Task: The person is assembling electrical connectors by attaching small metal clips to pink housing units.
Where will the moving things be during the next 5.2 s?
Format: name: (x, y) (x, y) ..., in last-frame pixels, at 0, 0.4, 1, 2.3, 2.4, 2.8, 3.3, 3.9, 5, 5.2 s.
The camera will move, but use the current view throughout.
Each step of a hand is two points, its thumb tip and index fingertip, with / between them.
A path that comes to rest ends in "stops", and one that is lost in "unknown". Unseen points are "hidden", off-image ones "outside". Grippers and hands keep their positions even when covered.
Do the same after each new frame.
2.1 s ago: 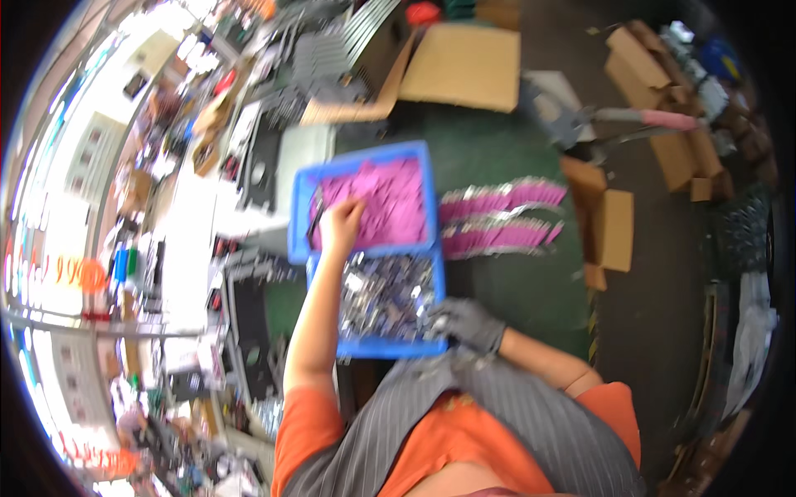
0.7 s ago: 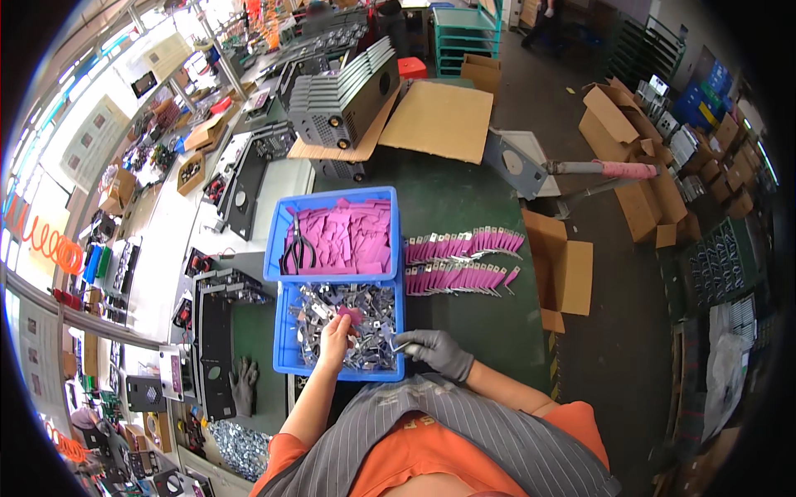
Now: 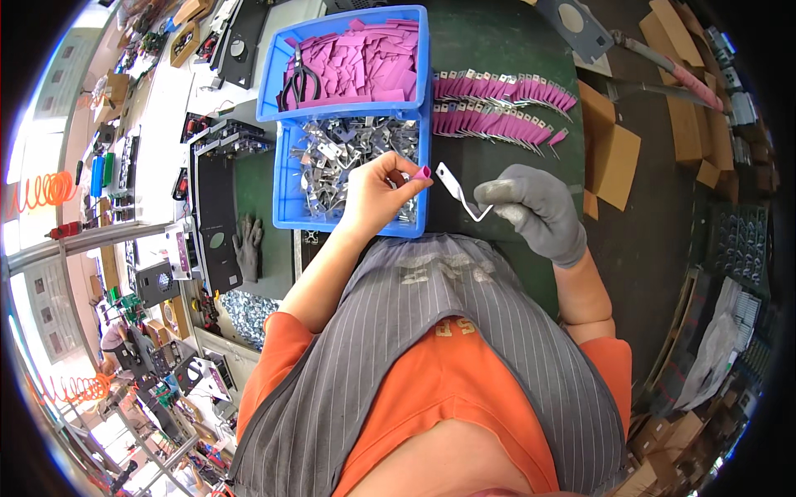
bent metal clip: (459, 196) (467, 210) (499, 148) (537, 137) stops
pink sleeve: (422, 173) (435, 202) (499, 146) (535, 132) (531, 128) (540, 127) stops
bent metal clip: hidden hidden hidden hidden hidden hidden (404, 181) (406, 197) (437, 181) (443, 183)
left hand: (428, 182)/(417, 178) (441, 214)/(447, 192) (451, 204)/(448, 173) (435, 210)/(436, 200) (399, 188)/(402, 179) (355, 174)/(356, 167) (408, 190)/(405, 185) (363, 73)/(354, 76) (406, 171)/(403, 158) (420, 192)/(423, 171)
right hand: (506, 203)/(488, 190) (503, 192)/(479, 183) (522, 162)/(519, 153) (537, 148)/(537, 122) (538, 146)/(538, 120) (437, 159)/(430, 134) (421, 195)/(411, 177) (429, 207)/(418, 200) (483, 188)/(466, 175) (481, 170)/(463, 155)

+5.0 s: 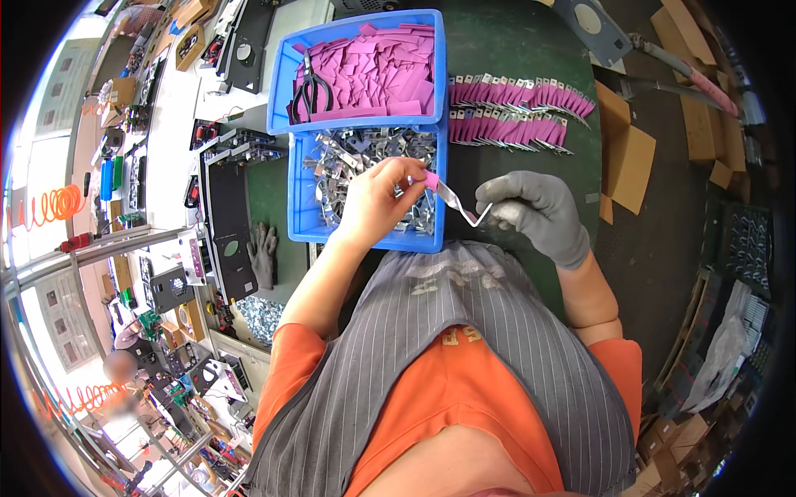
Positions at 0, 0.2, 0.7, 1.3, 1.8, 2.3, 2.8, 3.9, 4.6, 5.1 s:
bent metal clip: (459, 206) (464, 203) (541, 143) (562, 144) stops
pink sleeve: (429, 181) (435, 196) (544, 130) (563, 135) stops
bent metal clip: hidden hidden hidden hidden (378, 161) (441, 199) (440, 204) (440, 202) (460, 168) (459, 197)
pink sleeve: hidden hidden hidden hidden hidden hidden hidden (356, 93) (403, 120) (431, 179)
left hand: (425, 185)/(421, 173) (439, 207)/(442, 187) (430, 201)/(428, 181) (351, 169)/(355, 157) (395, 172)/(396, 156) (362, 104)/(363, 95) (368, 112)/(375, 103) (365, 84)/(352, 83) (397, 130)/(387, 125) (429, 188)/(437, 168)
right hand: (504, 209)/(487, 197) (501, 189)/(483, 173) (547, 153)/(544, 142) (575, 160)/(577, 148) (456, 189)/(448, 164) (466, 207)/(450, 199) (459, 212)/(446, 204) (455, 214)/(442, 205) (495, 192)/(481, 184) (498, 198)/(478, 189)

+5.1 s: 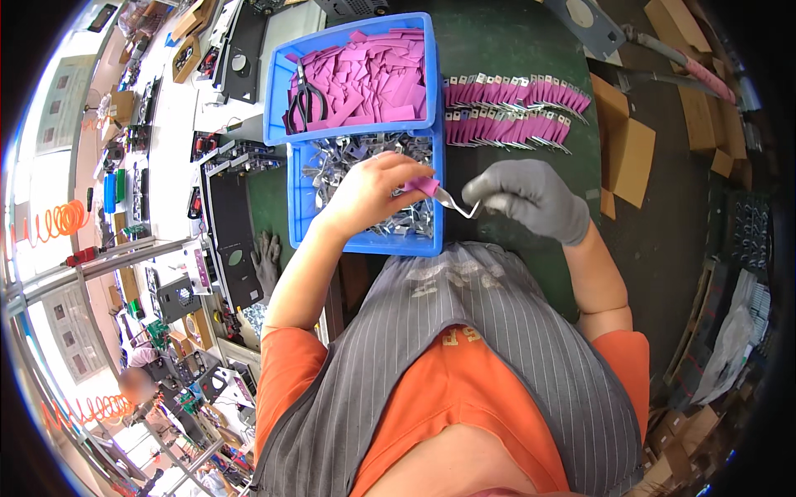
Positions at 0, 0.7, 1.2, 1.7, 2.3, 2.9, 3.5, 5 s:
bent metal clip: (451, 204) (575, 144) (565, 144) (558, 146) (558, 146) (558, 146) (558, 146) hidden
pink sleeve: (424, 186) (578, 136) (566, 135) (560, 137) (560, 137) (560, 137) (560, 137) hidden
bent metal clip: hidden hidden hidden hidden hidden (428, 193) (439, 213) (569, 147)
pink sleeve: hidden hidden hidden hidden (325, 105) (382, 182) (397, 209) (572, 136)
left hand: (425, 193)/(432, 173) (408, 205)/(408, 190) (380, 154)/(375, 150) (364, 112)/(368, 102) (340, 105)/(342, 103) (396, 185)/(387, 182) (414, 216)/(418, 181) (439, 231)/(444, 223)
right hand: (493, 201)/(473, 193) (585, 155)/(585, 148) (567, 155)/(571, 139) (447, 176)/(442, 167) (421, 191)/(422, 186) (487, 188)/(474, 186) (479, 190)/(466, 194) (578, 157)/(578, 149)

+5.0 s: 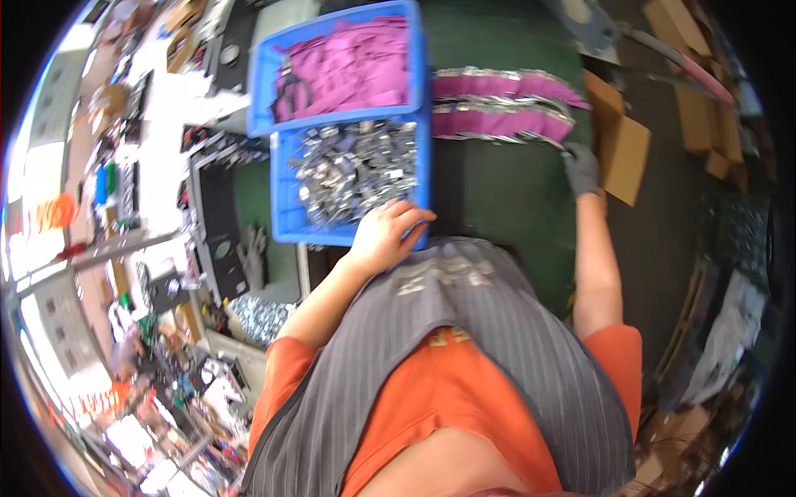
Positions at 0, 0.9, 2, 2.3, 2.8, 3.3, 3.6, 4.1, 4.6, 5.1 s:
bent metal clip: hidden (390, 178) (438, 158) (443, 159) (439, 161) (425, 191) (412, 204) (437, 208) (472, 145) (561, 141)
pink sleeve: hidden hidden hidden (344, 88) (324, 86) (391, 162) (401, 175) (404, 202) (471, 144) (564, 131)
left hand: (424, 224)/(429, 216) (403, 185)/(404, 189) (355, 115)/(354, 103) (355, 85)/(354, 82) (347, 80)/(337, 65) (401, 167)/(392, 170) (407, 179)/(400, 175) (421, 212)/(421, 192) (413, 193)/(410, 171) (408, 211)/(410, 200)
right hand: (570, 153)/(570, 145) (411, 204)/(411, 192) (467, 187)/(455, 176) (471, 188)/(457, 175) (468, 186)/(454, 172) (484, 208)/(467, 194) (473, 234)/(450, 215) (483, 190)/(460, 177) (506, 163)/(506, 152) (573, 151)/(572, 143)

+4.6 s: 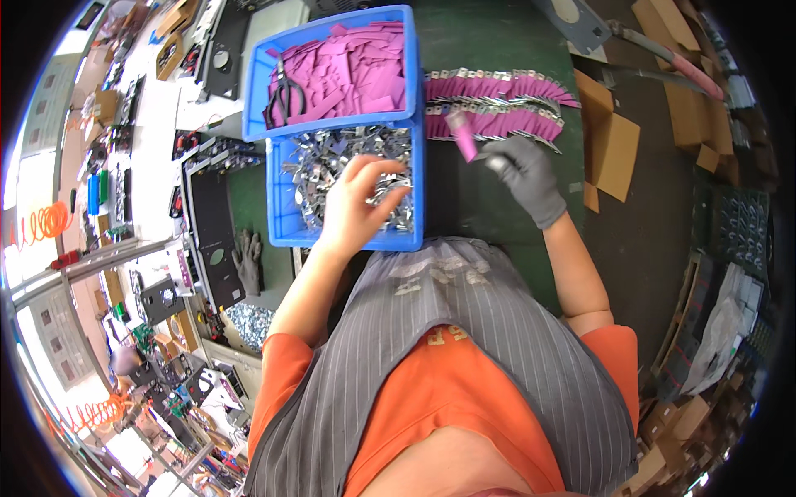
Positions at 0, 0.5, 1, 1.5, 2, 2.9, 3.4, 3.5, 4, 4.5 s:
bent metal clip: (465, 144) (551, 138) (552, 138) (552, 138) (552, 138) (552, 138) (552, 138) (552, 138) (552, 138) hidden
pink sleeve: (465, 143) (554, 129) (554, 130) (554, 130) (554, 130) (554, 130) (554, 130) (554, 130) (554, 130) hidden
bent metal clip: hidden hidden hidden (375, 180) (429, 189) (417, 175) (434, 201) (432, 203) (428, 209) (558, 136)
pink sleeve: hidden hidden hidden hidden hidden (389, 157) (406, 197) (406, 204) (412, 208) (558, 126)
left hand: (408, 194)/(404, 172) (402, 212)/(403, 201) (341, 177)/(346, 161) (378, 181)/(368, 179) (348, 83)/(340, 84) (391, 165)/(379, 163) (413, 208)/(415, 190) (416, 213)/(417, 198) (428, 216)/(421, 197) (390, 200)/(388, 192)
right hand: (498, 161)/(498, 151) (562, 148)/(562, 140) (515, 154)/(517, 135) (436, 193)/(425, 166) (440, 200)/(435, 197) (474, 201)/(450, 194) (479, 194)/(462, 193) (470, 190)/(451, 183) (447, 200)/(436, 189) (562, 148)/(565, 141)

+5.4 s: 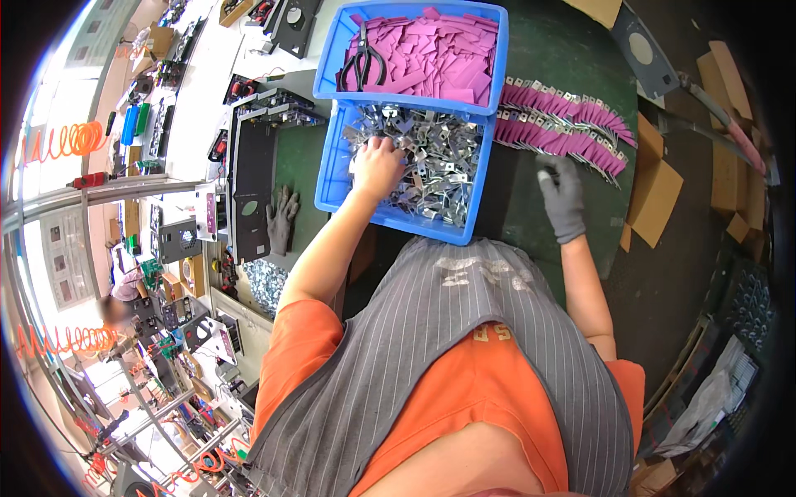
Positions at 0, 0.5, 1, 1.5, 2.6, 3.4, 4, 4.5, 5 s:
bent metal clip: hidden hidden (430, 153) (458, 193) (459, 199) (503, 193) (491, 212) (626, 179) (623, 184)
pink sleeve: hidden hidden hidden hidden hidden (476, 169) (474, 209) (632, 171) (626, 175)
left hand: (402, 165)/(402, 159) (380, 152)/(377, 150) (438, 151)/(439, 152) (410, 43)/(411, 37) (428, 50)/(423, 47) (477, 176)/(466, 170) (481, 222)/(486, 210) (451, 200)/(454, 187) (400, 165)/(400, 162)
right hand: (549, 174)/(548, 159) (530, 185)/(527, 173) (470, 205)/(464, 189) (481, 212)/(466, 200) (478, 209)/(463, 197) (535, 225)/(526, 213) (514, 206)/(504, 192) (633, 189)/(633, 183) (626, 195)/(635, 183)

